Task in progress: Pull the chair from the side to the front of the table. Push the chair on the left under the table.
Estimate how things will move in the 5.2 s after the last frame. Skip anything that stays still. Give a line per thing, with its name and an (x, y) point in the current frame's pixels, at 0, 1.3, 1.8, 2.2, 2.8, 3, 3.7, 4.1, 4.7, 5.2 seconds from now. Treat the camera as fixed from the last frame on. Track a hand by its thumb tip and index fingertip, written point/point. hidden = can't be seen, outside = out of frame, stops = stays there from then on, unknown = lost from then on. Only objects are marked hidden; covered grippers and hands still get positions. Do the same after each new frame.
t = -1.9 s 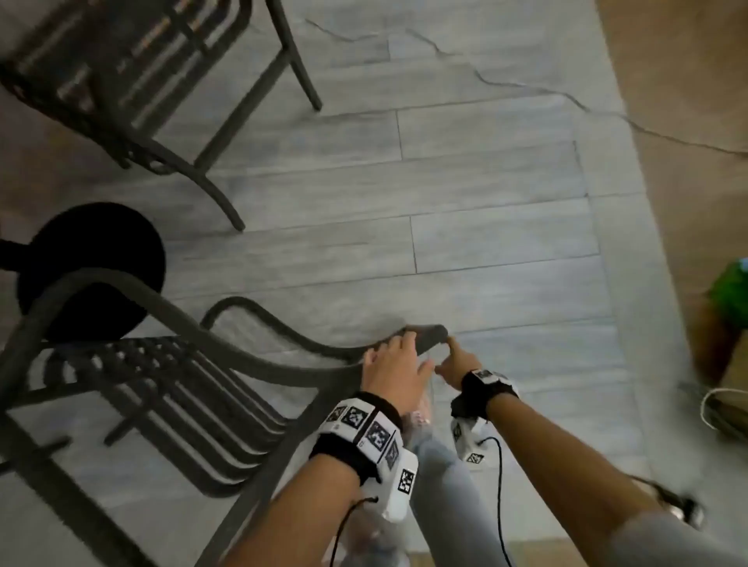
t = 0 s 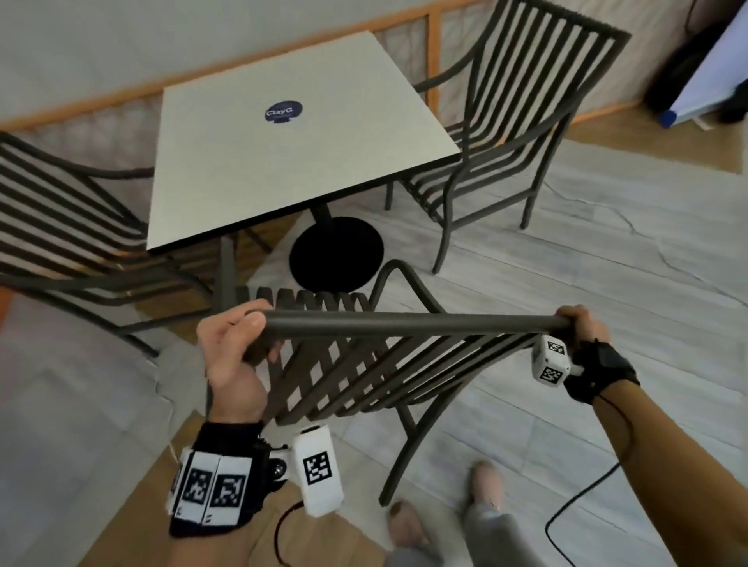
dark slatted armchair: (362, 357) (357, 396) (363, 393) (356, 368) (333, 283) (331, 272) (345, 290) stops
dark slatted armchair: (99, 251) (99, 251) (99, 251) (99, 251) (99, 251) (99, 251) (99, 251) (99, 251) (120, 260) (143, 251)
left hand: (273, 311)/(290, 329) (164, 534)/(171, 535) (227, 529)/(231, 516) (239, 481)/(229, 465) (230, 330)/(224, 323) (226, 309)/(220, 308) (132, 323)/(131, 319) (43, 299)/(51, 297) (89, 290)/(100, 278) (119, 270)/(125, 264)
right hand: (557, 313)/(561, 315) (512, 391)/(538, 410) (491, 449)/(491, 421) (474, 404)/(468, 374) (423, 277)/(417, 258) (415, 264)/(410, 246) (124, 270)/(120, 274) (10, 258)/(2, 266) (142, 280)/(141, 271) (170, 259)/(171, 254)

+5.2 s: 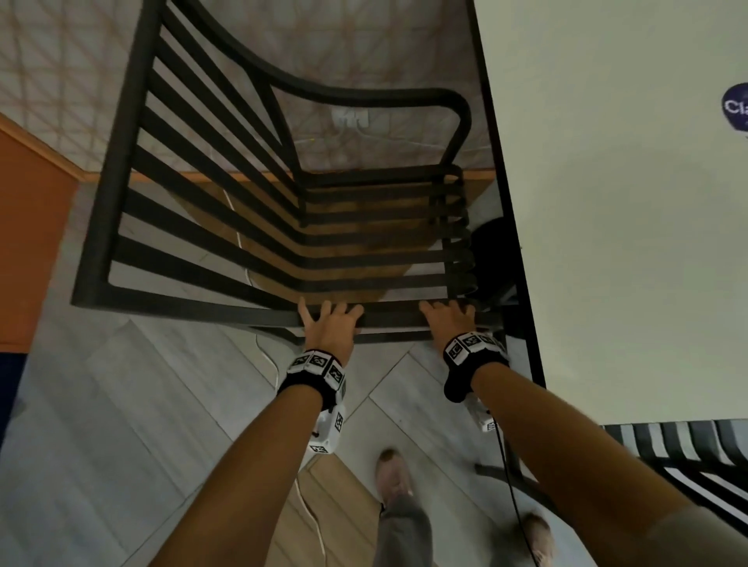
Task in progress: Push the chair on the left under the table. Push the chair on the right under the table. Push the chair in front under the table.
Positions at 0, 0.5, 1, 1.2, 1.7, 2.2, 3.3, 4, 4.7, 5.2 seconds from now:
dark slatted armchair: (684, 468) (684, 468) (684, 468) (684, 468) (684, 468) (684, 468) (684, 468) (684, 468) (684, 468) (714, 466)
dark slatted armchair: (298, 222) (304, 225) (324, 235) (527, 342) stops
left hand: (353, 329)/(359, 316) (358, 336)/(364, 322) (403, 376)/(410, 350) (533, 443)/(538, 444) outside outside outside outside outside outside
right hand: (435, 328)/(424, 308) (437, 338)/(427, 321) (427, 431)/(415, 372) (606, 484)/(576, 440) outside outside outside outside outside outside

